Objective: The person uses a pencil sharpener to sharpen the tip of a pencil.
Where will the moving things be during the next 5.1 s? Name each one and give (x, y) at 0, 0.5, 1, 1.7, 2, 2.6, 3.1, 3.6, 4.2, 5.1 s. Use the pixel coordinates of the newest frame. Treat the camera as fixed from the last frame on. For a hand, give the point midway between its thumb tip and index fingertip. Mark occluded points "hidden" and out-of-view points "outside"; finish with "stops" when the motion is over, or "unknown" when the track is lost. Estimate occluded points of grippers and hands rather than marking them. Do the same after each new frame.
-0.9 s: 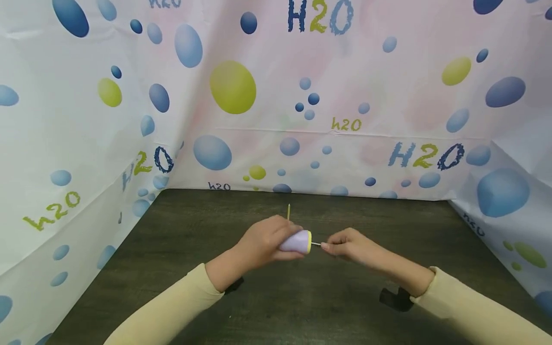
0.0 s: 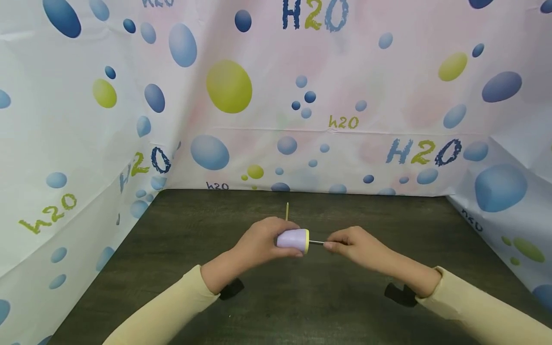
purple and yellow pencil sharpener: (292, 240) (290, 237) (280, 231) (286, 235) (286, 236) (295, 245) (290, 246) (300, 251) (288, 244) (284, 232)
black pencil: (327, 244) (326, 244) (327, 239) (322, 240) (322, 236) (329, 249) (325, 242) (332, 253) (322, 239) (319, 234)
left hand: (299, 244) (294, 240) (287, 234) (291, 238) (294, 241) (302, 249) (296, 244) (307, 254) (295, 243) (293, 237)
right hand: (323, 250) (330, 251) (333, 247) (324, 246) (322, 239) (324, 253) (324, 240) (331, 259) (323, 242) (315, 241)

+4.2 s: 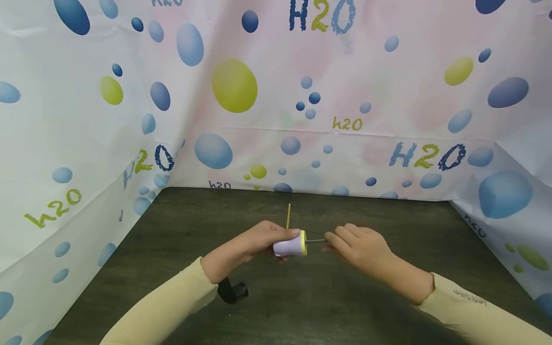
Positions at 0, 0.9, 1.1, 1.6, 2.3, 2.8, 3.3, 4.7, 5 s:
purple and yellow pencil sharpener: (290, 244) (286, 232) (285, 234) (293, 245) (282, 234) (281, 232) (277, 231) (269, 232) (270, 233)
left hand: (297, 244) (295, 238) (292, 234) (298, 248) (289, 238) (288, 236) (284, 235) (276, 235) (276, 236)
right hand: (325, 243) (317, 242) (321, 238) (326, 257) (326, 246) (333, 245) (334, 246) (328, 248) (327, 246)

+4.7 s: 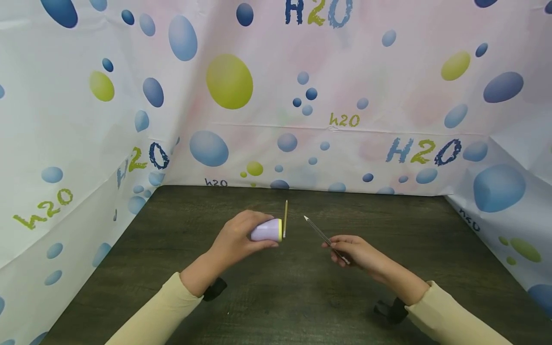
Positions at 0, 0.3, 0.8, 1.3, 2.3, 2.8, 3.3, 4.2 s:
black pencil: (326, 239) (327, 237) (326, 229) (325, 218) (322, 217) (320, 219) stops
right hand: (326, 245) (325, 243) (325, 235) (324, 224) (321, 220) stops

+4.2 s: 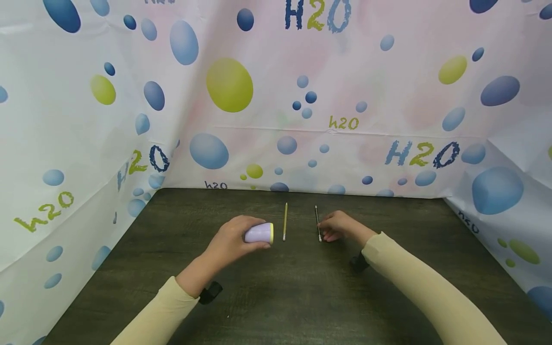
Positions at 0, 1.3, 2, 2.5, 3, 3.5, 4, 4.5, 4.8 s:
left hand: (265, 236) (259, 234) (258, 235) (257, 235) (258, 236) (256, 235) (255, 233) stops
right hand: (319, 225) (293, 220) (287, 220) (281, 226) (284, 225) (288, 217) (285, 219) (287, 220) (290, 224)

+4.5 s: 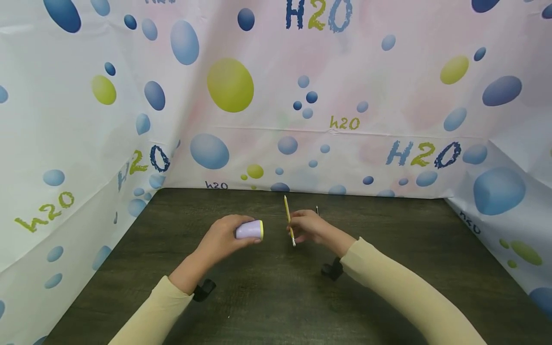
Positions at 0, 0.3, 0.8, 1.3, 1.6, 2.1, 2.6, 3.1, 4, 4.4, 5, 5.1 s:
purple and yellow pencil sharpener: (249, 230) (250, 229) (250, 229) (253, 229) (255, 228) (261, 229) (268, 235) (277, 242) (286, 246) (293, 258) (288, 247) (288, 249)
yellow pencil: (289, 220) (293, 223) (300, 225) (314, 228) (320, 232) (324, 234) (318, 243) (312, 242) (321, 249) (326, 263) (325, 242) (326, 245)
left hand: (254, 232) (255, 231) (255, 231) (259, 231) (261, 230) (267, 232) (275, 237) (284, 243) (295, 250) (299, 256) (295, 246) (294, 248)
right hand: (288, 220) (291, 224) (299, 227) (313, 231) (318, 235) (325, 240) (319, 246) (315, 244) (315, 250) (322, 267) (325, 241) (325, 243)

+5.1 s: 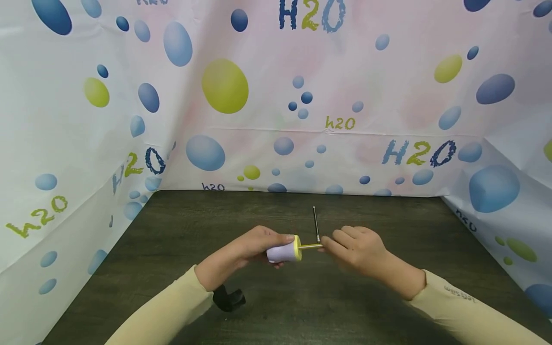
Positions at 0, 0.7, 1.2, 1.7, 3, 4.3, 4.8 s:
purple and yellow pencil sharpener: (285, 250) (285, 248) (281, 238) (282, 239) (283, 238) (291, 239) (288, 240)
yellow pencil: (321, 245) (320, 253) (317, 234) (318, 237) (320, 236) (325, 238) (323, 242)
left hand: (291, 248) (292, 250) (287, 235) (291, 240) (291, 237) (300, 242) (297, 244)
right hand: (320, 243) (319, 257) (319, 234) (317, 243) (319, 238) (327, 247) (319, 247)

